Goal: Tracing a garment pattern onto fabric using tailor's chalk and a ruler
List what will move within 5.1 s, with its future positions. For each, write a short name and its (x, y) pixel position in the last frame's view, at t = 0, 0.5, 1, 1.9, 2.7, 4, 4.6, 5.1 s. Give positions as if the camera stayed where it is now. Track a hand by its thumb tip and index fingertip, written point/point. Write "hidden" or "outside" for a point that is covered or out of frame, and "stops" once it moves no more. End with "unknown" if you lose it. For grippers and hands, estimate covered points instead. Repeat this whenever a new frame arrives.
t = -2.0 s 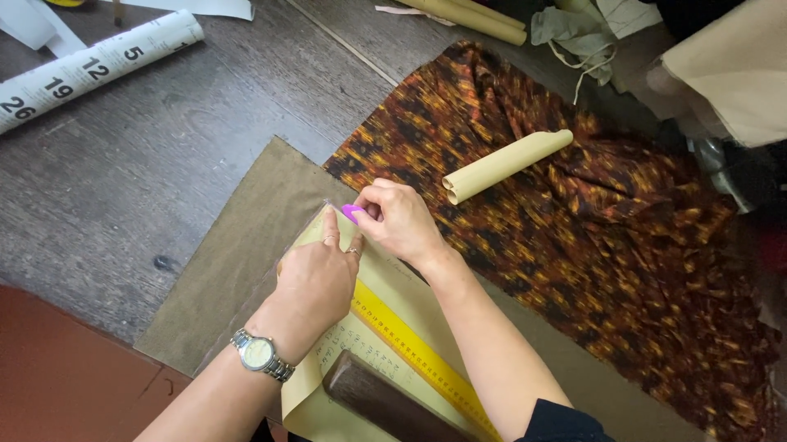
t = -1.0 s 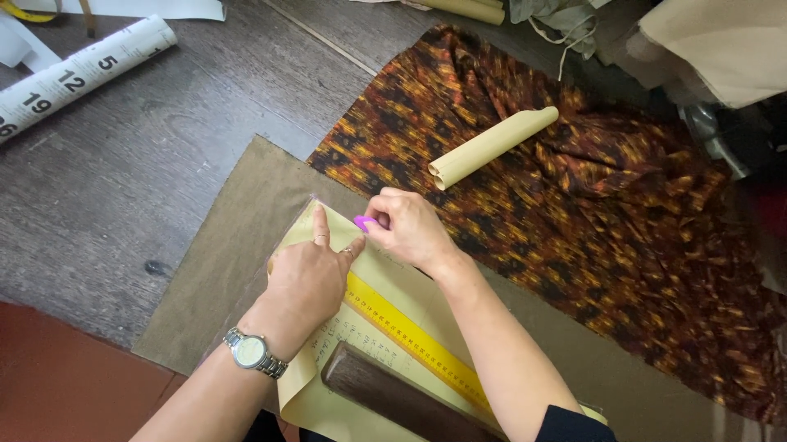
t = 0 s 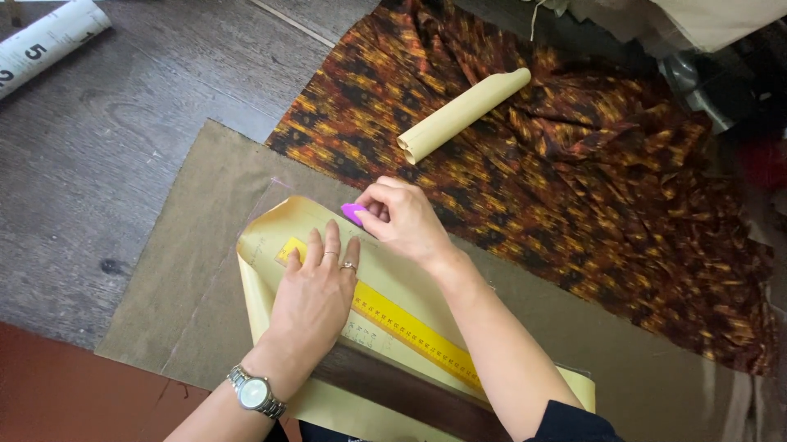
purple tailor's chalk: (353, 214) (348, 217) (350, 217) (386, 234) (404, 248) (416, 252) (483, 271) (532, 348)
left hand: (348, 280)/(353, 243) (357, 294)/(371, 254) (358, 294)/(372, 254) (360, 293)/(371, 256) (374, 299)/(389, 264) (412, 312)/(418, 277) (413, 315)/(424, 280) (414, 319)/(427, 276)
right hand: (358, 215)/(358, 210) (354, 218)/(353, 214) (355, 219)/(354, 215) (390, 237)/(391, 236) (406, 251)/(409, 248) (422, 257)/(424, 255) (488, 274)/(487, 271) (540, 352)/(535, 353)

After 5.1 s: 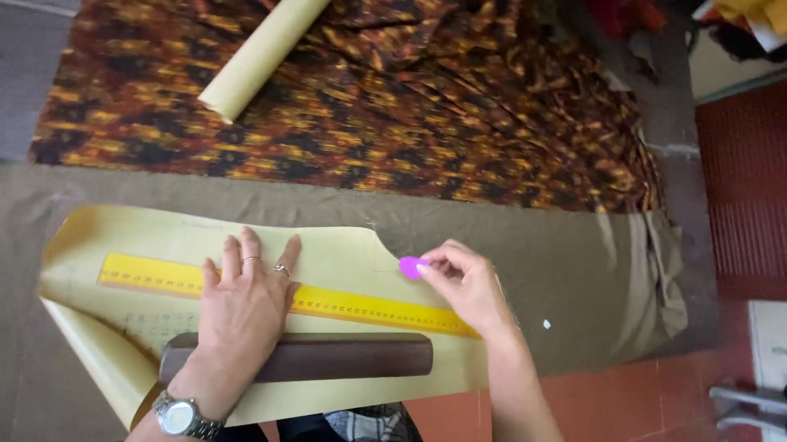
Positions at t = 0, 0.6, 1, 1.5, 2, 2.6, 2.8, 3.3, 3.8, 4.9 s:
purple tailor's chalk: (413, 266) (315, 216) (297, 217) (332, 215) (326, 219) (352, 217) (349, 217) (357, 218) (371, 219) (470, 396)
left hand: (295, 284)/(295, 236) (340, 275)/(333, 240) (339, 265)/(321, 250) (342, 262)/(353, 238) (346, 264)/(356, 241) (345, 262)/(363, 232) (344, 263)/(362, 234) (354, 276)/(361, 235) (353, 277)/(363, 234) (361, 281)/(366, 224)
right hand: (420, 267)/(417, 270) (322, 217)/(323, 215) (302, 216)/(308, 215) (336, 217)/(342, 217) (332, 220)/(339, 221) (357, 218)/(363, 217) (355, 218)/(361, 217) (363, 220)/(369, 219) (380, 221)/(385, 221) (476, 403)/(486, 388)

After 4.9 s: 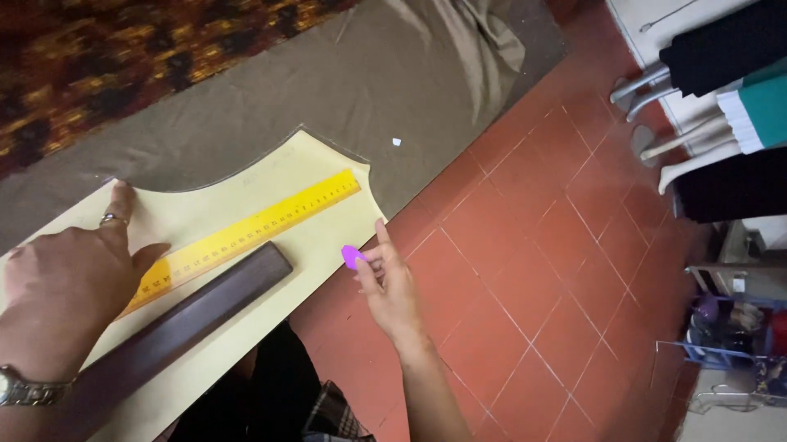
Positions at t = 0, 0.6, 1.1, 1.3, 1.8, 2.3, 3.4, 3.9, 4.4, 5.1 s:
purple tailor's chalk: (353, 258) (358, 261) (366, 214) (271, 161) (118, 169) (106, 180) (116, 183) (117, 187) (143, 187) (138, 192)
left hand: (161, 244)/(119, 185) (158, 253)/(111, 193) (165, 260)/(121, 201) (173, 260)/(127, 207) (158, 253)/(129, 213) (148, 262)/(138, 220) (153, 255)/(137, 211) (155, 254)/(144, 213) (150, 257)/(142, 213) (157, 257)/(161, 219)
right hand: (358, 260)/(366, 239) (356, 262)/(369, 274) (374, 216)/(374, 224) (283, 160)/(288, 167) (118, 169)/(131, 166) (110, 177)/(116, 174) (114, 181)/(120, 178) (120, 186)/(122, 182) (148, 187)/(150, 183) (145, 189)/(146, 188)

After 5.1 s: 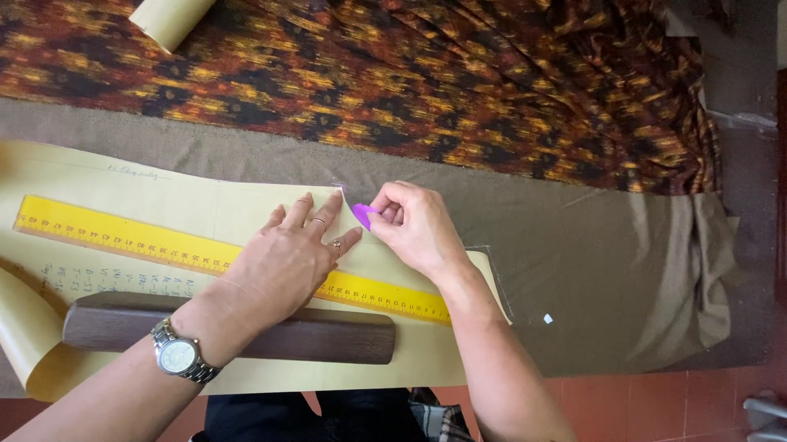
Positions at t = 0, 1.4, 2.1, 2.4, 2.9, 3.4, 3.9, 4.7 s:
purple tailor's chalk: (364, 216) (396, 237) (390, 239) (439, 239) (412, 239) (407, 244) (457, 242) (434, 243)
left hand: (328, 264)/(352, 237) (335, 280)/(364, 248) (336, 270)/(386, 246) (345, 278)/(381, 238) (424, 309)/(404, 257) (442, 309)/(418, 260) (438, 316)/(433, 264) (439, 315)/(459, 272)
right hand: (370, 218)/(371, 217) (408, 240)/(402, 241) (396, 241)/(403, 246) (443, 242)/(447, 248) (418, 240)/(421, 243) (415, 243)/(420, 249) (461, 243)/(465, 248) (444, 242)/(446, 247)

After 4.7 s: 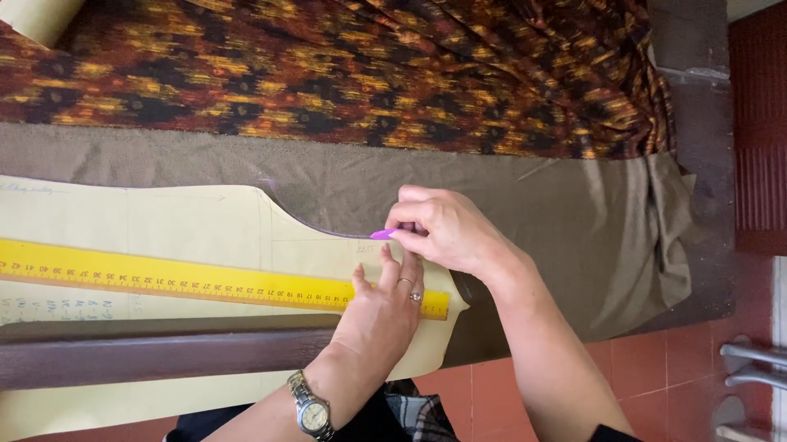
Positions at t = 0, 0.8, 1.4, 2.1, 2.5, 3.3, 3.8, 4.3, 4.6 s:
purple tailor's chalk: (384, 235) (405, 233) (431, 227) (423, 230) (435, 228) (452, 229) (451, 234) (447, 238) (459, 256)
left hand: (403, 306)/(419, 261) (412, 300)/(425, 258) (411, 299)/(427, 258) (415, 298)/(434, 260) (414, 303)/(433, 267) (417, 302)/(432, 269) stops
right hand: (394, 232)/(397, 237) (417, 231)/(418, 234) (441, 225)/(442, 230) (436, 228)/(440, 234) (448, 225)/(449, 228) (463, 230)/(463, 231) (454, 240)/(457, 237) (450, 242)/(451, 239) (461, 260)/(464, 259)

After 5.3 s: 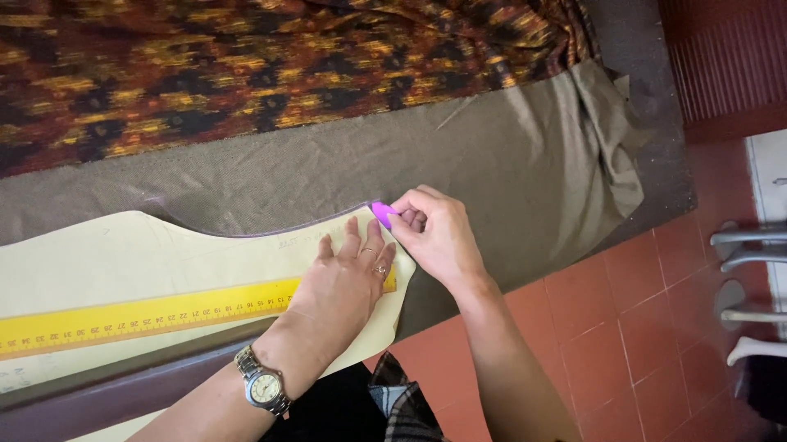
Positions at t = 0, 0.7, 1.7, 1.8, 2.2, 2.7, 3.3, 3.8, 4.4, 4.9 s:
purple tailor's chalk: (384, 215) (400, 230) (412, 245) (411, 245) (410, 246) (427, 256) (421, 252) (450, 280) (385, 392) (386, 385)
left hand: (370, 285)/(385, 252) (371, 292)/(390, 253) (371, 294)/(398, 263) (369, 294)/(399, 265) (366, 291)/(405, 268) (383, 305)/(403, 268) (373, 297)/(410, 270) (369, 297)/(409, 271) (391, 307)/(412, 267) (385, 314)/(410, 285)
right hand: (391, 218)/(388, 217) (404, 234)/(404, 234) (416, 247)/(417, 252) (416, 245)/(416, 251) (417, 249)/(418, 256) (432, 259)/(433, 262) (428, 254)/(429, 260) (457, 287)/(459, 290) (389, 402)/(400, 419) (390, 396)/(400, 365)

